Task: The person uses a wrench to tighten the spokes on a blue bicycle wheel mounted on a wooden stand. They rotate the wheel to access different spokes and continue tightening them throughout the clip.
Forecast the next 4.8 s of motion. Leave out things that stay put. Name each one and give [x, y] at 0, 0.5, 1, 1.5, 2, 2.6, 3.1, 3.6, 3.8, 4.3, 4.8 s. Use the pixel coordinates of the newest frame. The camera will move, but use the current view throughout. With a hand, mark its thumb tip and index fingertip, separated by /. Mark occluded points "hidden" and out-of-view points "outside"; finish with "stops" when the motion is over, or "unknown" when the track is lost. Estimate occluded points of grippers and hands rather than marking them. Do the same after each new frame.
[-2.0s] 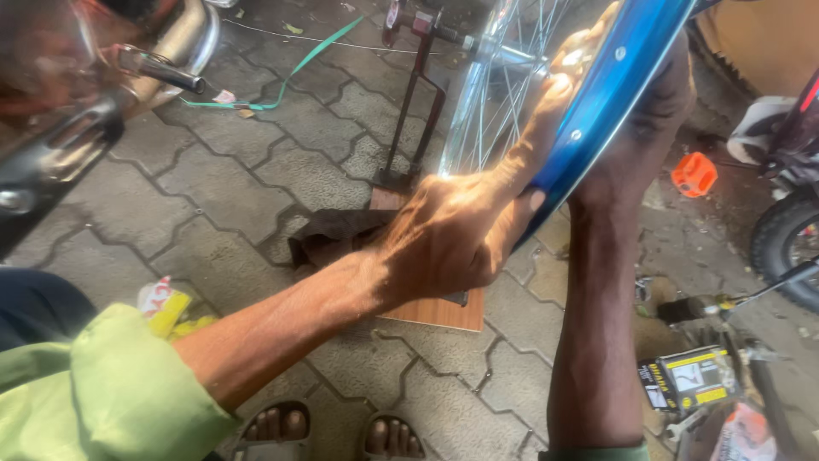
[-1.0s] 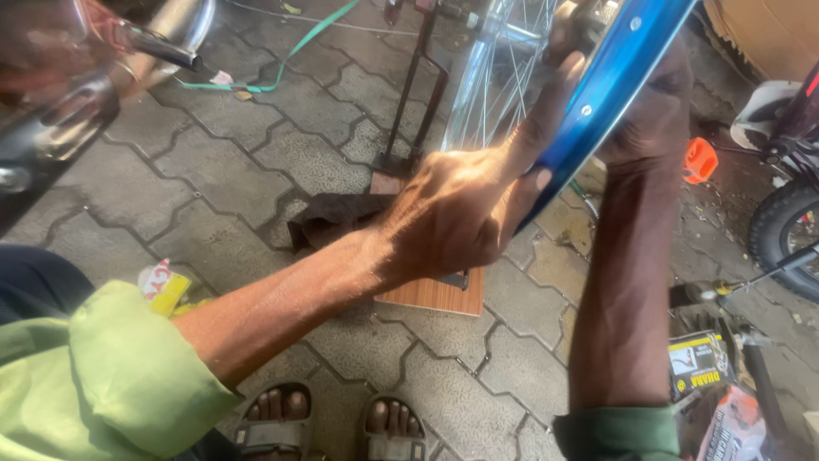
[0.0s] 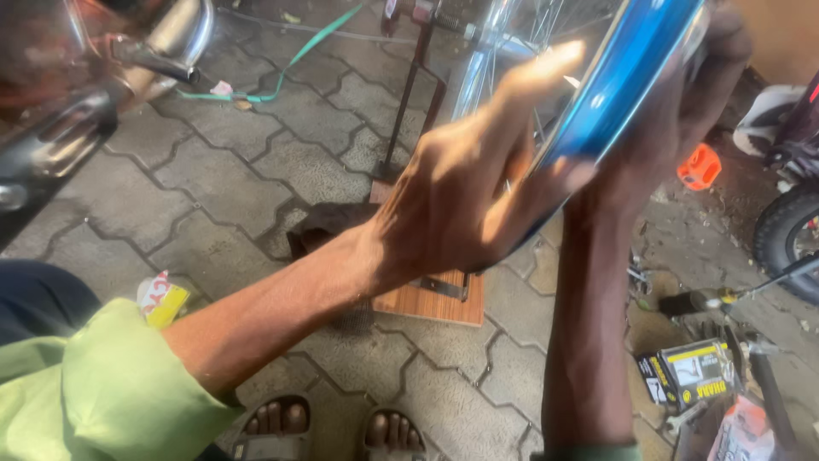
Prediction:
blue-rimmed spoked bicycle wheel: [578, 87] [573, 91] [574, 88] [576, 94] [576, 93] [566, 99] [562, 101] [568, 101] [568, 96] [563, 107] [559, 105]
round silver spoke wrench: [696, 33] [643, 28] [599, 23] hidden hidden hidden hidden hidden hidden hidden hidden
left hand: [554, 158]/[563, 61] [534, 180]/[554, 142] [534, 186]/[551, 136] [551, 169]/[563, 85] [560, 170]/[554, 71] [526, 182]/[536, 110] [531, 184]/[550, 132] [538, 178]/[549, 87] [528, 188]/[544, 109] [530, 191]/[545, 131] [532, 187]/[535, 111]
right hand: [657, 36]/[664, 33] [603, 55]/[607, 27] [623, 17]/[617, 7] [652, 11]/[639, 10] [672, 16]/[663, 8] [587, 59]/[593, 38] [601, 49]/[617, 43] [595, 62]/[610, 46] [600, 80]/[659, 30] [601, 60]/[604, 40] [584, 58]/[613, 57]

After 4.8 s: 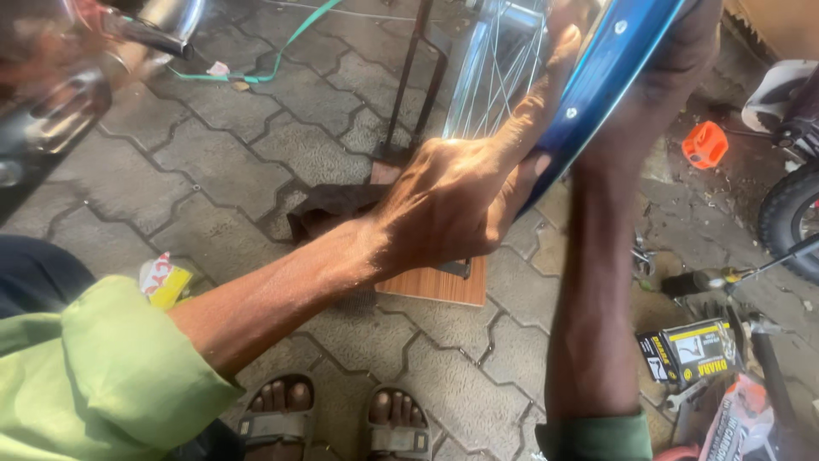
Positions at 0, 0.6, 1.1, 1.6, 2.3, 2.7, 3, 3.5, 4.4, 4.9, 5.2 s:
blue-rimmed spoked bicycle wheel: [563, 72] [576, 73] [574, 61] [572, 64] [569, 68] [569, 68] [580, 60] [570, 59] [559, 87] [524, 147] [501, 166]
round silver spoke wrench: hidden hidden hidden hidden hidden hidden hidden hidden hidden [546, 229] [490, 277]
left hand: [535, 160]/[539, 78] [548, 141]/[558, 41] [548, 149]/[561, 66] [543, 147]/[564, 93] [535, 151]/[551, 81] [537, 155]/[555, 77] [549, 138]/[550, 36] [531, 145]/[552, 83] [530, 148]/[549, 76] [463, 217]/[506, 149] [414, 219]/[427, 197]
right hand: [589, 24]/[619, 21] [607, 31]/outside [569, 61]/[562, 47] [572, 63]/[582, 37] [586, 22]/[616, 6] [584, 41]/[603, 41] [622, 22]/[633, 37] [565, 62]/[575, 46] [588, 47]/[590, 47] [526, 232]/[524, 236] [464, 279]/[468, 276]

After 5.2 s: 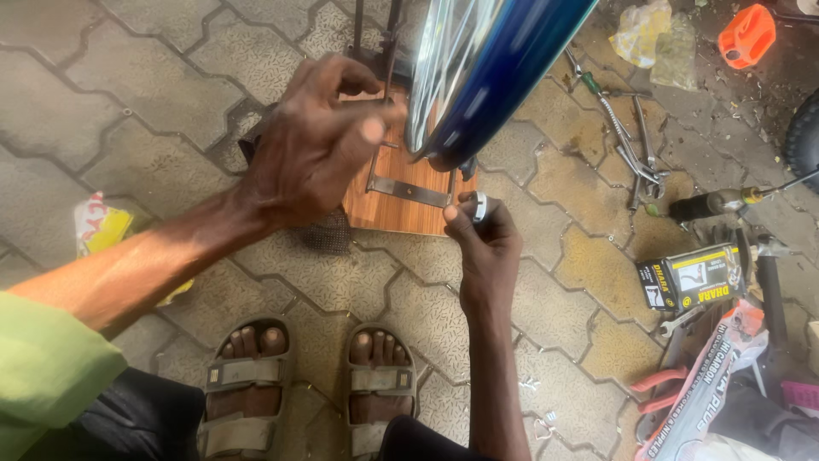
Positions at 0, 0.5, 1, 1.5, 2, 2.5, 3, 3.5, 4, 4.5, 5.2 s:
blue-rimmed spoked bicycle wheel: [489, 67] [484, 73] [484, 80] [483, 80] stops
round silver spoke wrench: [479, 207] [476, 205] [474, 206] [474, 207] [496, 202] [500, 191] [503, 206] [494, 212] [493, 214] [490, 215] [486, 217]
left hand: [379, 141]/[397, 113] [429, 162]/[418, 108] [436, 154]/[420, 120] [443, 161]/[421, 123] [445, 149]/[416, 128] [444, 152]/[416, 124] [443, 158]/[416, 126] [447, 147]/[417, 129] stops
right hand: [450, 211]/[454, 208] [445, 210]/[452, 214] [444, 209]/[451, 214] [444, 210]/[450, 214] [485, 195]/[480, 191] [503, 188]/[482, 188] [495, 197]/[479, 203] [487, 202]/[472, 210] [485, 204]/[470, 213] [483, 206]/[466, 216] [478, 210]/[464, 218]

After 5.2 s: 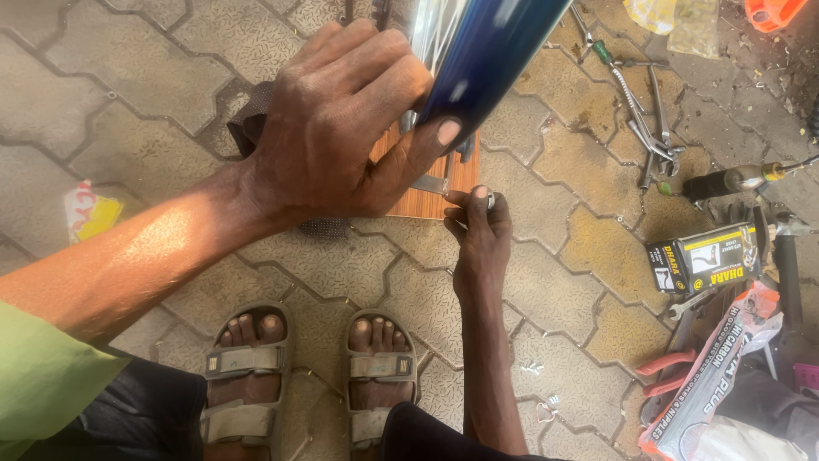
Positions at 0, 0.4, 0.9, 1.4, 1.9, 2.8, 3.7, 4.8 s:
blue-rimmed spoked bicycle wheel: [477, 59] [478, 57] [476, 58] [475, 60] [479, 59] [478, 57] [481, 45] outside
round silver spoke wrench: [489, 200] [487, 201] [487, 202] [485, 204] [480, 206] [481, 205] [507, 133] hidden
left hand: [442, 125]/[407, 113] [444, 127]/[409, 116] [441, 131]/[409, 121] [424, 134]/[403, 131] [431, 138]/[404, 143] [418, 141]/[429, 127] [412, 145]/[428, 128] [469, 64]/[457, 7]
right hand: [480, 192]/[466, 200] [480, 192]/[465, 200] [478, 193]/[463, 201] [476, 195]/[460, 205] [471, 196]/[458, 206] [472, 197]/[457, 206] [483, 145]/[529, 120] outside

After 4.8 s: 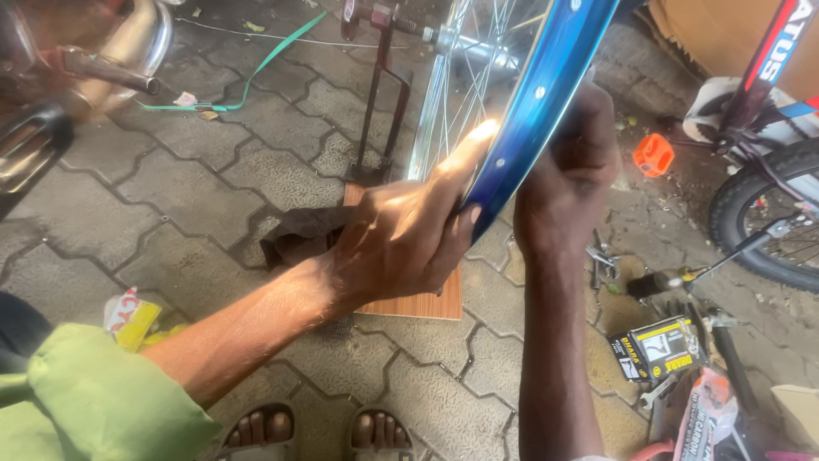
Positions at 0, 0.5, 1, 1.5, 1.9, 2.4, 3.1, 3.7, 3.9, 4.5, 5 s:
blue-rimmed spoked bicycle wheel: [512, 100] [516, 85] [520, 93] [517, 94] [526, 89] [519, 74] [524, 70] [520, 86] [517, 83] [520, 88] [511, 99]
left hand: [462, 208]/[456, 182] [488, 164]/[508, 99] [507, 144]/[516, 127] [500, 148]/[506, 83] [503, 153]/[500, 82] [477, 174]/[486, 115] [496, 160]/[500, 81] [497, 159]/[496, 92] [504, 164]/[510, 99] [504, 161]/[508, 102] [488, 204]/[484, 152]
right hand: [521, 122]/[532, 116] [521, 100]/[505, 105] [525, 72]/[553, 36] [516, 88]/[532, 56] [532, 90]/[559, 67] [521, 119]/[548, 96] [536, 78]/[510, 78] [508, 110]/[509, 67] [504, 88]/[526, 70] [511, 101]/[529, 94] [544, 122]/[581, 108]

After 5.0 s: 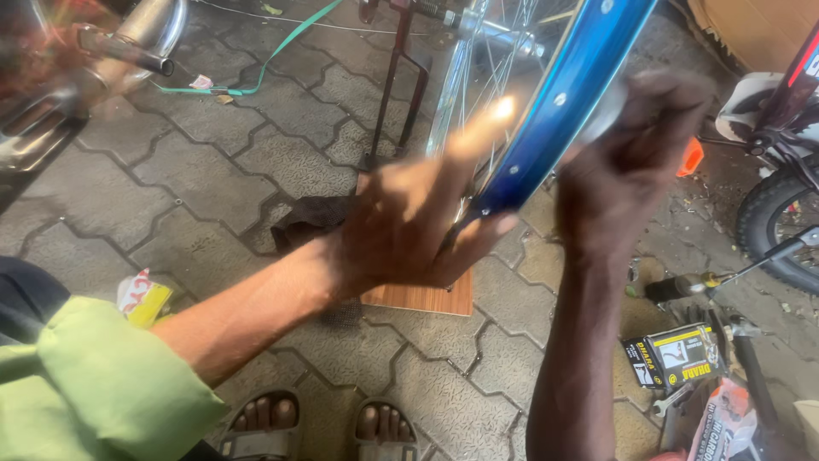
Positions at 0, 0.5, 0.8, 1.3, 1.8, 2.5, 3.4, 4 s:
left hand: [505, 199]/[503, 143] [511, 156]/[525, 91] [520, 158]/[544, 99] [511, 163]/[531, 107] [516, 148]/[514, 64] [511, 164]/[531, 123] [509, 165]/[524, 100] [503, 169]/[523, 122]
right hand: [569, 113]/[611, 100] [579, 54]/[573, 42] [541, 81]/[594, 25] [563, 69]/[573, 61] [568, 41]/[585, 44] [576, 43]/[565, 45] [539, 58]/[557, 72] [547, 90]/[567, 80]

